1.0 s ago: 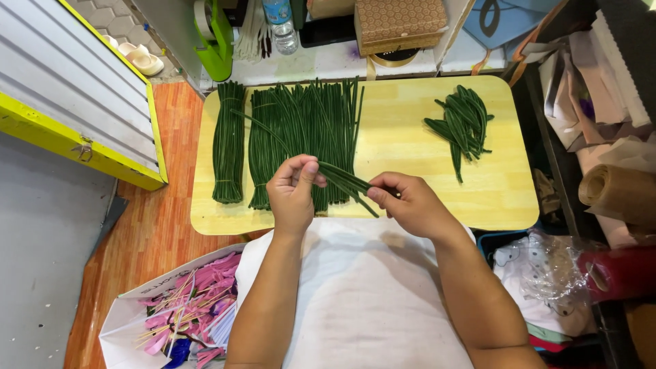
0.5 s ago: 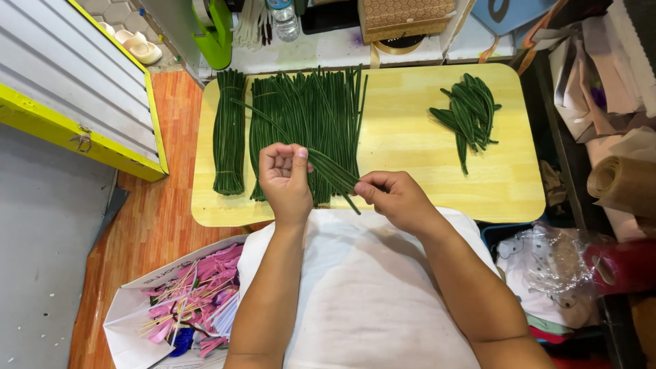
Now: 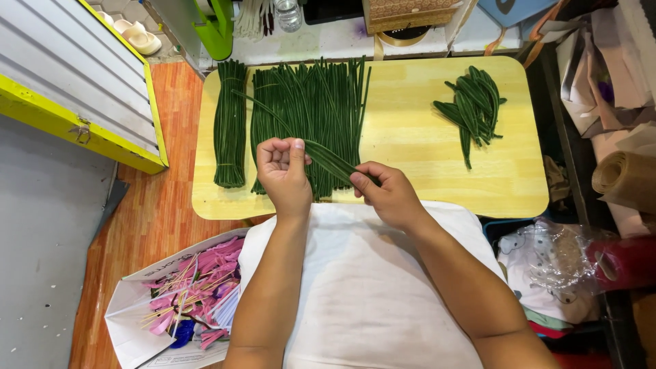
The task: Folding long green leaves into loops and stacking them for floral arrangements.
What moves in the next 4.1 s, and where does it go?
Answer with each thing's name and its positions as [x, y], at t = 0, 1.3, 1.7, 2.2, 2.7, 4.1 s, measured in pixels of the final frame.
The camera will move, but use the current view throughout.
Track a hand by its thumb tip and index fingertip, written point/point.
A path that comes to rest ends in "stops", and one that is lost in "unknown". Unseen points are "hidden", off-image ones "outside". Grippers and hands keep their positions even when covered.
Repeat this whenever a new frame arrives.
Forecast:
green pipe-cleaner leaf: [329, 161] [347, 133] [343, 137] [344, 140] [338, 168] [356, 185]
left hand: [297, 140]/[287, 147] [347, 190]/[384, 147] [328, 181]/[378, 142] [343, 182]/[378, 142] [350, 177]/[354, 178] [369, 188]/[363, 199]
right hand: [356, 174]/[350, 178] [382, 159]/[376, 174] [373, 169]/[390, 146] [382, 158]/[386, 154] [361, 176]/[358, 179] [379, 168]/[378, 171]

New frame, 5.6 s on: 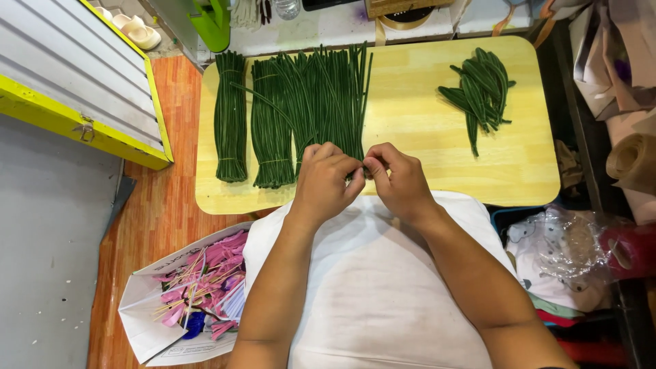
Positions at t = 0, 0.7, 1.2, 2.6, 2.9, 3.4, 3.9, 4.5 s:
green pipe-cleaner leaf: [351, 172] [346, 170] [339, 173] [333, 131] [327, 153] [336, 155] [359, 145] [338, 156]
left hand: [360, 169]/[360, 173] [356, 167]/[356, 172] [353, 174]/[360, 185] [370, 156]/[378, 147] [373, 163]/[380, 148] [342, 145]/[343, 136] [259, 134]/[268, 111] [308, 146]/[310, 137]
right hand: [367, 158]/[367, 163] [364, 170]/[363, 165] [364, 170]/[360, 167] [369, 158]/[360, 167] [370, 163]/[359, 178] [376, 166]/[379, 184] [391, 155]/[399, 172] [375, 163]/[381, 179]

